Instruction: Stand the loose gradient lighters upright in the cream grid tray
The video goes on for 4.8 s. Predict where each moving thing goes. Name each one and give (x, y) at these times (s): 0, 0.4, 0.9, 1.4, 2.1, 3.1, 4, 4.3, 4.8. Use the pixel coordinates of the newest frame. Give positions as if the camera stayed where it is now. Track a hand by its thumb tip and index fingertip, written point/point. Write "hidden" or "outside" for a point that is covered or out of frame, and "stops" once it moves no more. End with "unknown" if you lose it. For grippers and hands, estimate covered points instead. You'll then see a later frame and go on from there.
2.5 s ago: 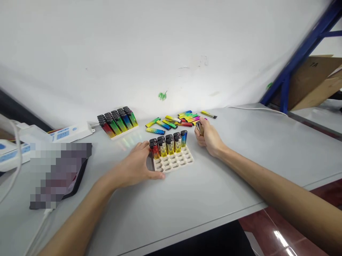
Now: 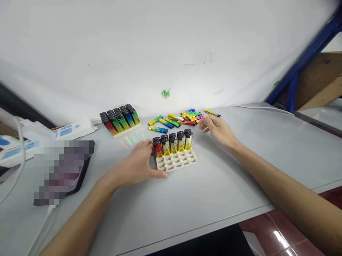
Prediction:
cream grid tray: (176, 159) (176, 159) (182, 161) (185, 159) (186, 158) (186, 158) (188, 153) (187, 155) (186, 160)
silver-gold gradient lighter: (189, 141) (189, 141) (194, 142) (197, 141) (197, 140) (197, 140) (198, 137) (199, 137) (202, 138)
magenta-gold gradient lighter: (204, 123) (204, 123) (209, 125) (203, 123) (207, 122) (209, 126) (208, 126) (182, 148) (178, 150)
left hand: (169, 173)/(163, 154) (170, 174)/(165, 152) (174, 174)/(164, 153) (177, 174)/(166, 152) (177, 172)/(166, 150) (177, 168)/(166, 148) (179, 165)/(168, 144) (183, 165)/(173, 145) (184, 168)/(175, 147)
right hand: (203, 116)/(199, 127) (205, 126)/(202, 122) (209, 127)/(210, 123) (198, 125)/(198, 124) (200, 118)/(202, 124) (206, 117)/(209, 130) (204, 122)/(202, 125) (178, 153)/(180, 145) (176, 152)/(186, 154)

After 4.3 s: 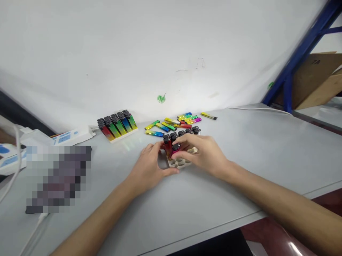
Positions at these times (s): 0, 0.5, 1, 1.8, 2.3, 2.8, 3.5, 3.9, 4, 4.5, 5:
silver-gold gradient lighter: (209, 116) (209, 116) (209, 116) (210, 116) (208, 122) (211, 123) (209, 127) (208, 125) (211, 123) (186, 144) (179, 153)
right hand: (173, 156)/(174, 148) (172, 156)/(182, 157) (211, 113)/(211, 112) (207, 114)/(208, 118) (202, 119)/(205, 126) (210, 115)/(214, 131) (207, 120)/(212, 132) (205, 117)/(205, 126) (208, 115)/(208, 123) (189, 145)/(195, 136) (179, 157)/(183, 148)

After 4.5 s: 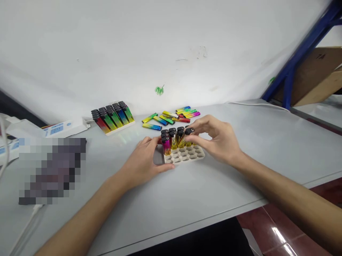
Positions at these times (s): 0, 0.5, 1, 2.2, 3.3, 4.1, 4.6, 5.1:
silver-gold gradient lighter: (184, 138) (177, 147) stops
magenta-gold gradient lighter: (193, 114) (193, 114) (193, 114) (211, 120) (206, 122) (206, 120) (214, 110) (185, 143)
right hand: (187, 139)/(193, 130) (177, 151)/(181, 142) (194, 130)/(190, 129) (209, 105)/(211, 111) (203, 115)/(209, 127) (206, 111)/(204, 125) (215, 103)/(215, 107) (185, 142)/(190, 136)

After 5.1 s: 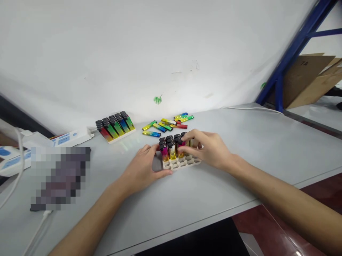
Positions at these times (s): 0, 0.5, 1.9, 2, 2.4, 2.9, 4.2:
red-gold gradient lighter: (181, 126) (181, 126) (181, 126) (181, 126) (181, 126) (190, 124) (199, 122)
right hand: (181, 148)/(185, 142) (178, 148)/(183, 144) (184, 144)/(183, 145) (191, 136)/(189, 138) (191, 127)/(191, 125) (193, 121)/(196, 122) (197, 113)/(200, 128)

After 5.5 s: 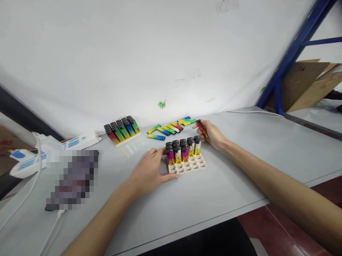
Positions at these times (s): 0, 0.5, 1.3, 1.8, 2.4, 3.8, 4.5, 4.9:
cream grid tray: (187, 164) (180, 158) (181, 159) (184, 162) (187, 167) stops
silver-gold gradient lighter: (198, 146) (189, 141) hidden hidden (199, 148) stops
magenta-gold gradient lighter: (171, 156) (164, 152) (165, 152) (167, 155) (170, 158) stops
silver-gold gradient lighter: (178, 155) (171, 150) (172, 150) (175, 153) (178, 156) stops
magenta-gold gradient lighter: (185, 154) (178, 148) (178, 148) (181, 151) (185, 155) (188, 156) stops
red-gold gradient lighter: (202, 129) (202, 131) (186, 146) (185, 147) (193, 153) stops
red-gold gradient lighter: (178, 127) (178, 127) (178, 127) (178, 127) (178, 127) (198, 126) (199, 129) (199, 129)
left hand: (178, 175)/(169, 152) (172, 167)/(162, 152) (173, 167)/(163, 151) unknown
right hand: (200, 120)/(197, 128) (202, 124)/(201, 120) (185, 145)/(185, 139) (186, 144)/(185, 141) (189, 136)/(186, 128) (191, 125)/(193, 126) (195, 123)/(202, 133) (195, 121)/(202, 131)

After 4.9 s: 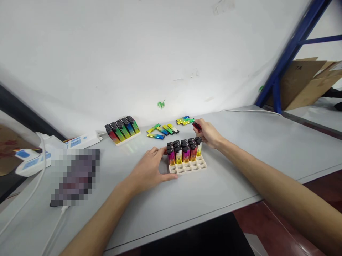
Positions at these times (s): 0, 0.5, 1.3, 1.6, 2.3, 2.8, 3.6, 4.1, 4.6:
cream grid tray: (188, 165) (188, 165) (176, 155) (177, 155) (176, 155) (177, 156) (179, 158) stops
magenta-gold gradient lighter: (172, 157) (172, 157) (161, 148) (162, 148) (161, 149) (163, 149) stops
silver-gold gradient lighter: (178, 156) (178, 156) (168, 146) (169, 147) (168, 147) (169, 147) (171, 149) stops
magenta-gold gradient lighter: (186, 154) (186, 154) (174, 144) (175, 145) (174, 144) (175, 145) (177, 147) stops
red-gold gradient lighter: (193, 153) (193, 153) (181, 142) (181, 142) (180, 142) (182, 143) (183, 145) stops
red-gold gradient lighter: (197, 127) (196, 128) (188, 138) (188, 139) (187, 141) (188, 141) (190, 143) stops
green-gold gradient lighter: (188, 122) (188, 122) (188, 122) (188, 122) (188, 122) (188, 122) (196, 125) (202, 130) (196, 131)
left hand: (179, 176)/(170, 150) (178, 175)/(169, 151) (169, 162)/(159, 146) (169, 162)/(159, 146) (169, 162)/(159, 146) (170, 164)/(160, 146) stops
right hand: (193, 120)/(200, 130) (192, 119)/(192, 128) (187, 136)/(190, 134) (188, 135)/(192, 135) (186, 145)/(189, 145) (199, 128)/(198, 125) (202, 124)/(204, 126) (195, 123)/(196, 123) (193, 121)/(191, 127)

